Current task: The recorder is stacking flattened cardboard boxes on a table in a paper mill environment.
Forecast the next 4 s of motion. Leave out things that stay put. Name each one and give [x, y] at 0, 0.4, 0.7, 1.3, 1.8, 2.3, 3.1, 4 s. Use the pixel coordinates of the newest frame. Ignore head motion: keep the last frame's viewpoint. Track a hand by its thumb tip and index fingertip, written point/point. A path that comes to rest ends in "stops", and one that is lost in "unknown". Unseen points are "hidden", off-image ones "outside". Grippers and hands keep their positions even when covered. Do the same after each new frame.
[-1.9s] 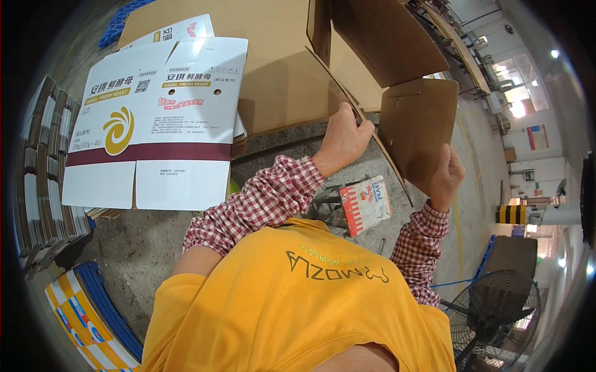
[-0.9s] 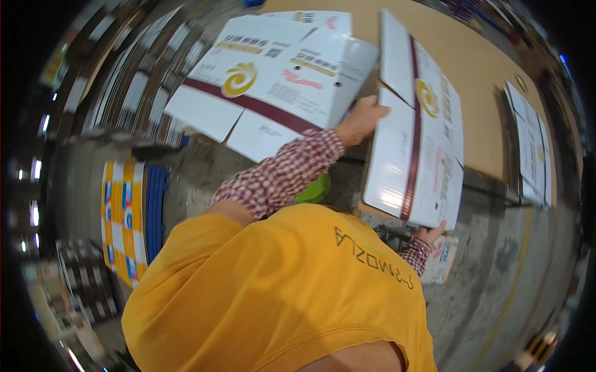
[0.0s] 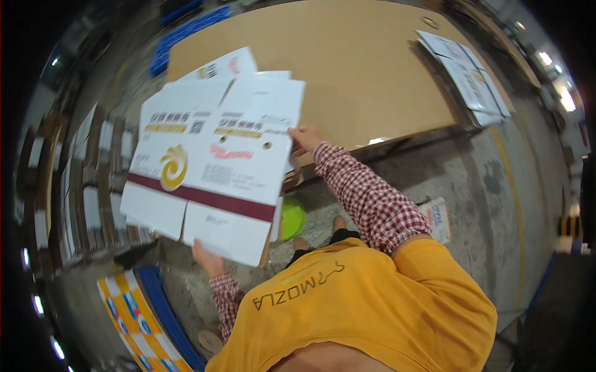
flattened white printed cardboard box: [212, 166] [224, 123] stops
stack of flattened white boxes: [464, 79] [464, 79] [464, 79] [483, 92] [470, 106] [460, 102] [446, 94] [438, 74]
flattened white printed cardboard box: [468, 74] [468, 74] [468, 74] [485, 86] [471, 101] [458, 100] [439, 95] [427, 77]
left hand: [197, 239]/[200, 231] [175, 232]/[163, 234] [362, 104]/[355, 91] [461, 96]/[444, 93] [422, 102]/[420, 105] [412, 109]/[411, 118] [385, 124]/[386, 131] [387, 130]/[384, 131]
right hand: [289, 129]/[290, 138] [464, 127]/[458, 132] [494, 137]/[487, 146] [480, 132]/[481, 135] [425, 145]/[430, 149] [508, 203]/[505, 204] [476, 144]/[474, 148] [414, 156]/[420, 135]

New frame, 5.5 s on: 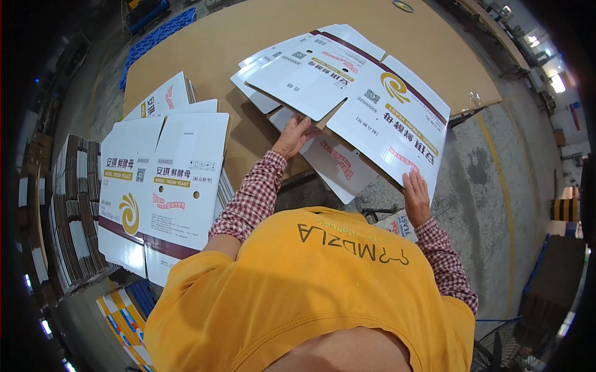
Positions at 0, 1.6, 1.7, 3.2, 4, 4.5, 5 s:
flattened white printed cardboard box: [359, 100] [344, 61] [343, 59] [392, 35] [333, 49] [152, 143] [159, 211]
left hand: [309, 118]/[311, 112] [300, 102]/[309, 100] [300, 100]/[308, 100] [275, 87]/[281, 85] [271, 111]/[278, 114] [139, 247]/[141, 241] [179, 281]/[185, 277]
right hand: [406, 190]/[406, 175] [464, 63]/[467, 57] [464, 61]/[467, 55] [478, 72]/[476, 64] [473, 97]/[469, 86] [264, 79]/[252, 79] [228, 145]/[230, 155]

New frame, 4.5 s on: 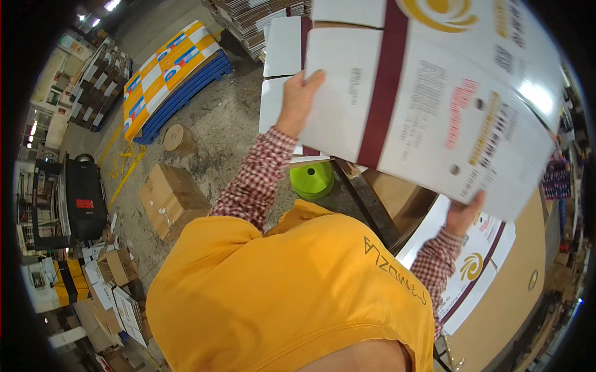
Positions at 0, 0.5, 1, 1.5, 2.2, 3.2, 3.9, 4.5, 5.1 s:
flattened white printed cardboard box: [433, 98] [354, 95] [355, 66] [326, 33] [348, 68] [364, 66] stops
flattened white printed cardboard box: [466, 260] [466, 260] [466, 260] [466, 260] [466, 260] [499, 236] [478, 254] [504, 249] [517, 257]
left hand: [322, 76]/[325, 77] [273, 114]/[275, 120] [253, 80]/[258, 84] [224, 56]/[230, 55] [245, 91]/[251, 93] [396, 140]/[401, 133] [425, 197]/[418, 197] [461, 194]/[457, 196] [491, 221]/[492, 209]
right hand: [481, 194]/[477, 179] [418, 159]/[407, 161] [433, 100]/[425, 102] [382, 81]/[385, 68] [379, 127]/[385, 112] [410, 227]/[437, 223] [376, 282]/[401, 275] [408, 304]/[434, 299] [418, 325]/[442, 323]

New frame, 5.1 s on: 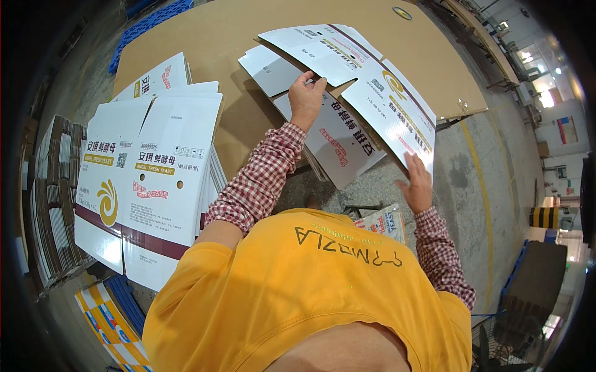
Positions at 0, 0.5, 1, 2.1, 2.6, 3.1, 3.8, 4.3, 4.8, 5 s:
flattened white printed cardboard box: [368, 84] [437, 83] [423, 98] [345, 106] [361, 92] [373, 84] [404, 78] [354, 101] [358, 100] [345, 61]
left hand: [324, 82]/[314, 75] [343, 79]/[331, 68] [347, 140]/[338, 139] [301, 126]/[307, 127] [335, 125]/[339, 129] [363, 106]/[367, 102] [376, 103]/[379, 97] [324, 124]/[328, 119] [325, 106]/[328, 104] [311, 83]/[313, 75]
right hand: [403, 177]/[409, 155] [549, 118]/[546, 112] [538, 121]/[532, 121] [319, 160]/[328, 135] [362, 153]/[365, 134] [409, 142]/[411, 129] [488, 106]/[488, 102] [412, 160]/[416, 148] [417, 165]/[407, 162] [415, 146]/[403, 139]

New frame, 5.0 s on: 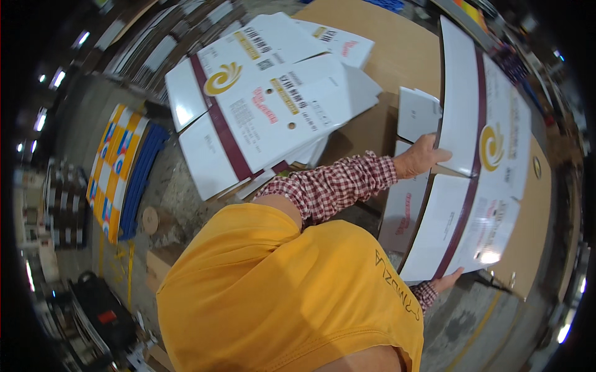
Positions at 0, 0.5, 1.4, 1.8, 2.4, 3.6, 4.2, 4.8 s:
flattened white printed cardboard box: [477, 163] [298, 37] [269, 82] stops
flattened white printed cardboard box: [412, 181] [412, 181] [449, 183] [439, 186] [444, 186] [455, 186] [464, 173] [462, 175]
left hand: [451, 155]/[455, 151] [185, 72]/[188, 62] [322, 88]/[327, 81] [381, 177]/[378, 182] [402, 169]/[404, 178] [408, 145]/[412, 164] [443, 130]/[444, 144] [416, 148]/[407, 167]
right hand: [462, 267]/[459, 256] [334, 141]/[327, 137] [388, 204]/[414, 196] [358, 239]/[390, 224] [383, 250]/[409, 237] [391, 246]/[411, 238] [450, 280]/[463, 263] [503, 261]/[511, 247]

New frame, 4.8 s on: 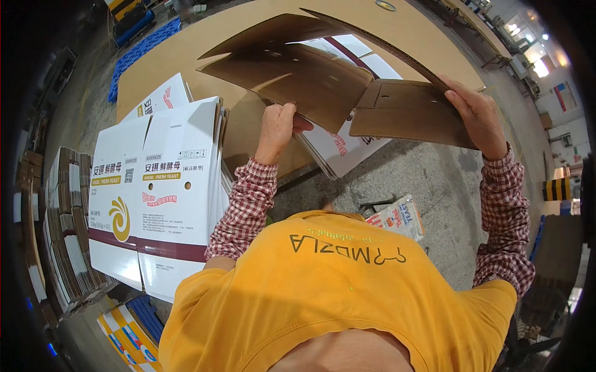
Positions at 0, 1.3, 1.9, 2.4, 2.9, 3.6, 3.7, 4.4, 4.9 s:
flattened white printed cardboard box: [345, 79] [391, 34] [376, 52] [248, 30] [160, 200] [150, 203] stops
flattened white printed cardboard box: [343, 135] [343, 135] [343, 135] [343, 135] [343, 135] [369, 95] [368, 101] [372, 109] [364, 108]
left hand: [292, 104]/[303, 123] [309, 82]/[315, 87] [303, 119]/[309, 124] [149, 196]/[143, 187] [168, 307]/[172, 309] [309, 153]/[304, 151] [316, 157]/[311, 156] [336, 149]/[336, 155] [325, 129]/[328, 124]
right hand: [451, 93]/[442, 76] [465, 60]/[466, 63] [495, 88]/[484, 95] [416, 36]/[394, 29] [227, 128]/[236, 139] [347, 177]/[354, 146] [350, 183]/[357, 151] [381, 192]/[383, 172] [393, 186]/[393, 170]

